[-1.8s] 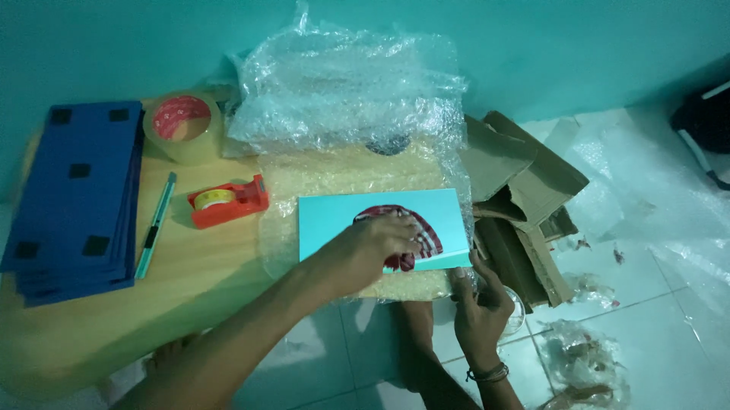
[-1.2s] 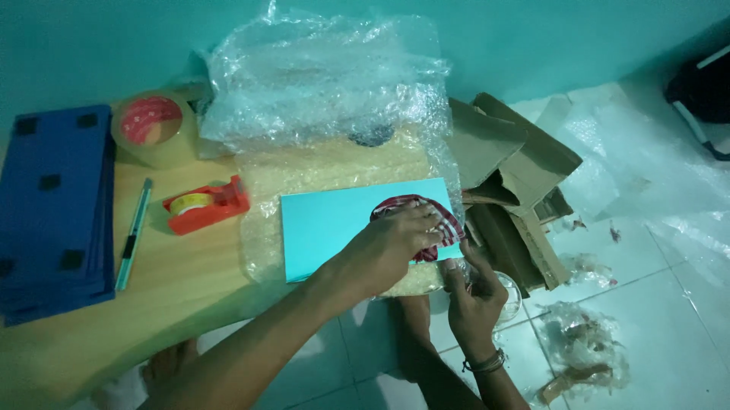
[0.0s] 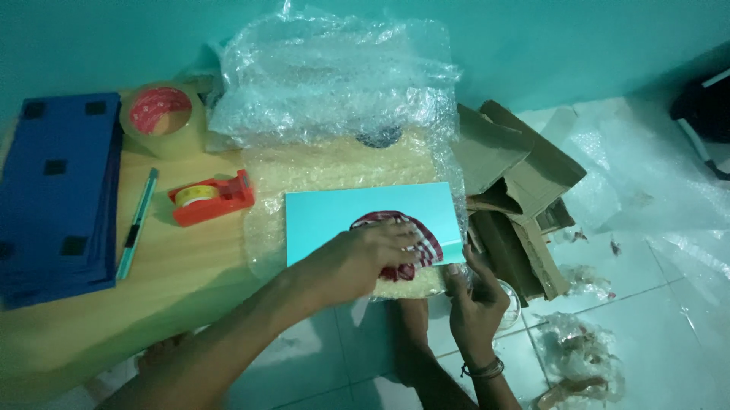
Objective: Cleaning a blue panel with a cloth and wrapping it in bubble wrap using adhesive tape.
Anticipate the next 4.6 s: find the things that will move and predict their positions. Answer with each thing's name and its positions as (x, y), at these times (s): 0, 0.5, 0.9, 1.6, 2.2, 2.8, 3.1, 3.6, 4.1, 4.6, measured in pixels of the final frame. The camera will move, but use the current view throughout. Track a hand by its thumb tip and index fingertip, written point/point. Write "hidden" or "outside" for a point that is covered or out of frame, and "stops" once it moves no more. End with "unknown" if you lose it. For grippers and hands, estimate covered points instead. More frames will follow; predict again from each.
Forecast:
red and white checked cloth: (399, 241) (382, 238) (348, 216) (333, 215) (356, 231) (422, 242) (353, 251) (364, 238) (423, 228) (322, 224)
left hand: (369, 264)/(415, 259) (357, 261)/(397, 252) (320, 241)/(363, 227) (313, 242)/(349, 229) (335, 254)/(374, 242) (405, 263)/(436, 266) (342, 286)/(370, 269) (345, 262)/(379, 258) (402, 243)/(436, 247) (295, 254)/(338, 236)

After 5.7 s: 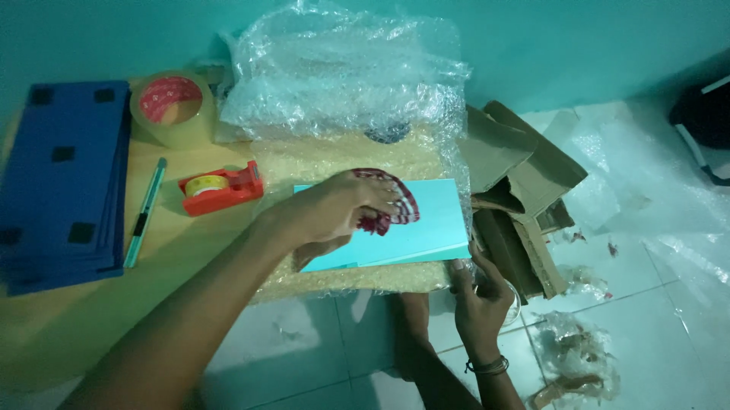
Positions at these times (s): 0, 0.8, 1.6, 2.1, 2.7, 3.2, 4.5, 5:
blue-backed mirror panel: (381, 224) (388, 225) (385, 222) (385, 222) (386, 225) (386, 222) (391, 180) (405, 153)
red and white checked cloth: (382, 199) (270, 258) (260, 272) (191, 275) (151, 252) stops
teal utility knife: (145, 213) (145, 213) (145, 213) (134, 195) (126, 197) stops
left hand: (362, 220)/(394, 213) (244, 280)/(274, 264) (244, 269)/(250, 257) (167, 274)/(189, 274) (326, 260)/(334, 200) (323, 272)/(343, 179) (328, 221)/(355, 114) (354, 127)/(374, 154)
right hand: (456, 268)/(468, 247) (462, 270)/(477, 250) (476, 278)/(475, 204) (463, 274)/(441, 174) (472, 271)/(424, 178) (480, 277)/(439, 174) (477, 244)/(470, 140) (511, 174)/(518, 148)

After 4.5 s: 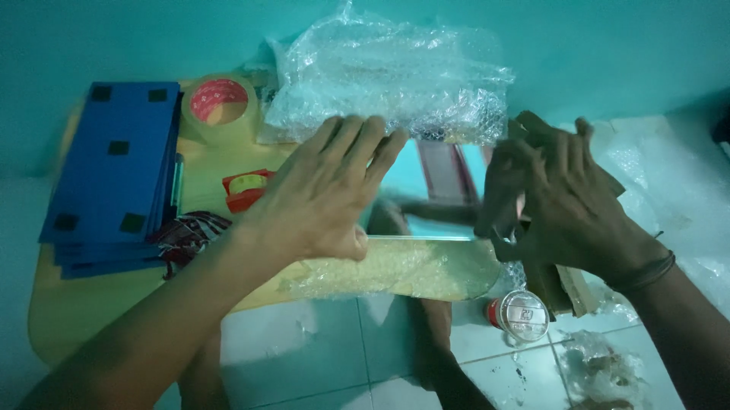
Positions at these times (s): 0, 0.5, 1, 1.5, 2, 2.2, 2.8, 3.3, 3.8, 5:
blue-backed mirror panel: (422, 189) (440, 163) (442, 194) (423, 206) (414, 223) (415, 229) stops
red and white checked cloth: (194, 239) (194, 239) (194, 239) (194, 239) (194, 239) (194, 239) (194, 239) (194, 239) (194, 239) (217, 250)
left hand: (359, 225)/(394, 123) (391, 136)/(414, 163) (360, 275)/(390, 143) (352, 259)/(369, 163) (344, 272)/(352, 197) (350, 282)/(359, 205) (350, 288)/(363, 200) (350, 288)/(367, 190) (352, 287)/(355, 254) (224, 287)/(215, 235)
right hand: (504, 257)/(503, 153) (545, 188)/(555, 163) (525, 209)/(546, 206) (518, 286)/(529, 175) (507, 284)/(468, 169) (504, 287)/(462, 174) (489, 282)/(460, 181) (501, 276)/(460, 197) (491, 279)/(461, 194) (483, 282)/(516, 200)

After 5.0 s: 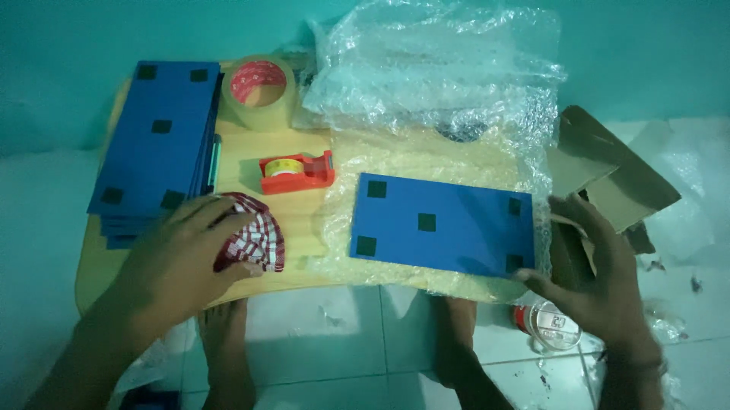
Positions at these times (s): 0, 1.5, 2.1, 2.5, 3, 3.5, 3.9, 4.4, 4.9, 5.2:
red and white checked cloth: (249, 233) (416, 277) (389, 205) (379, 278) (416, 270) (466, 228) (447, 221) (427, 222) (239, 213) (207, 239)
left hand: (254, 269)/(247, 218) (403, 279)/(412, 289) (371, 200)/(385, 188) (354, 294)/(379, 290) (391, 281)/(415, 268) (505, 241)/(514, 237) (473, 229)/(479, 234) (445, 260)/(461, 269) (208, 210)/(217, 193) (220, 257)/(235, 185)
right hand: (519, 282)/(562, 197) (496, 271)/(536, 241) (498, 273)/(540, 249) (498, 275)/(539, 250) (497, 277)/(541, 249) (493, 270)/(577, 242) (494, 269)/(576, 241) (493, 270)/(574, 245) (485, 295)/(508, 273) (458, 304)/(461, 276)

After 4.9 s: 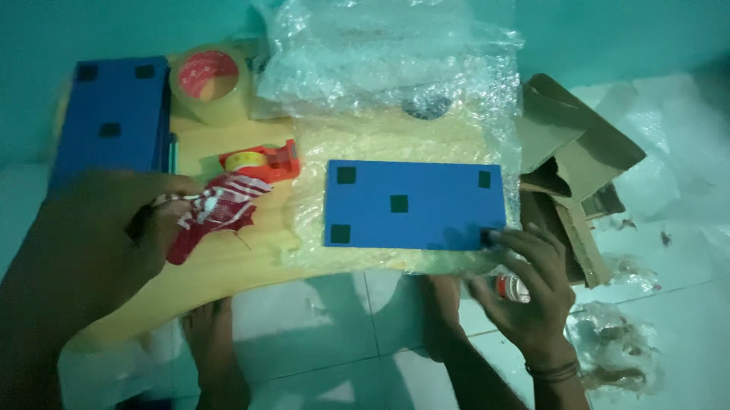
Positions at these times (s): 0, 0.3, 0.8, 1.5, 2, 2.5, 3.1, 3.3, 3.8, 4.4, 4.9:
red and white checked cloth: (211, 210) (182, 245) stops
red tape dispenser: (260, 163) (260, 163) (260, 163) (260, 163) (260, 163) (260, 163) (283, 172) (330, 180) (386, 223) (399, 238) (397, 238)
left hand: (177, 208)/(186, 190) (196, 256)/(206, 181) (363, 267)/(351, 252) (353, 227)/(347, 236) (338, 227)/(345, 225) (340, 248)/(337, 237) (287, 194)/(271, 159) (337, 194)/(320, 155) (391, 256)/(393, 209) (393, 267)/(404, 222) (381, 264)/(398, 217)
right hand: (469, 276)/(489, 253) (443, 287)/(445, 259) (458, 256)/(461, 254) (405, 280)/(406, 268) (381, 265)/(380, 253) (389, 255)/(379, 230) (384, 254)/(381, 235) (386, 255)/(382, 238) (421, 242)/(405, 223) (428, 257)/(420, 237) (453, 238)/(458, 255)

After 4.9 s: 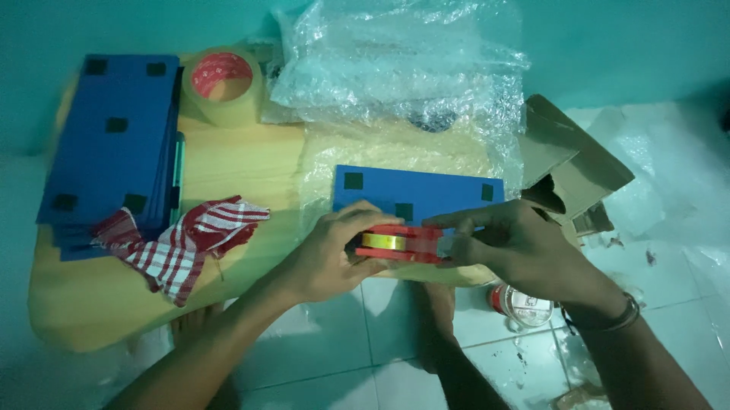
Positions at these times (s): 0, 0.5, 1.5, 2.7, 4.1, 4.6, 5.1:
red tape dispenser: (399, 244) (401, 246) (402, 247) (387, 229) (278, 179) stops
bubble wrap sheet: (411, 164) (411, 164) (411, 164) (411, 164) (431, 167) (424, 170) (423, 168)
left hand: (382, 269)/(400, 223) (392, 264)/(401, 224) (395, 264)/(407, 221) (385, 254)/(386, 215) (421, 179)/(417, 195) (376, 234)/(369, 241) (372, 237)/(368, 231)
right hand: (454, 245)/(456, 262) (463, 250)/(476, 259) (463, 251)/(476, 266) (462, 257)/(468, 238) (422, 255)/(424, 204) (386, 248)/(402, 218) (383, 242)/(402, 219)

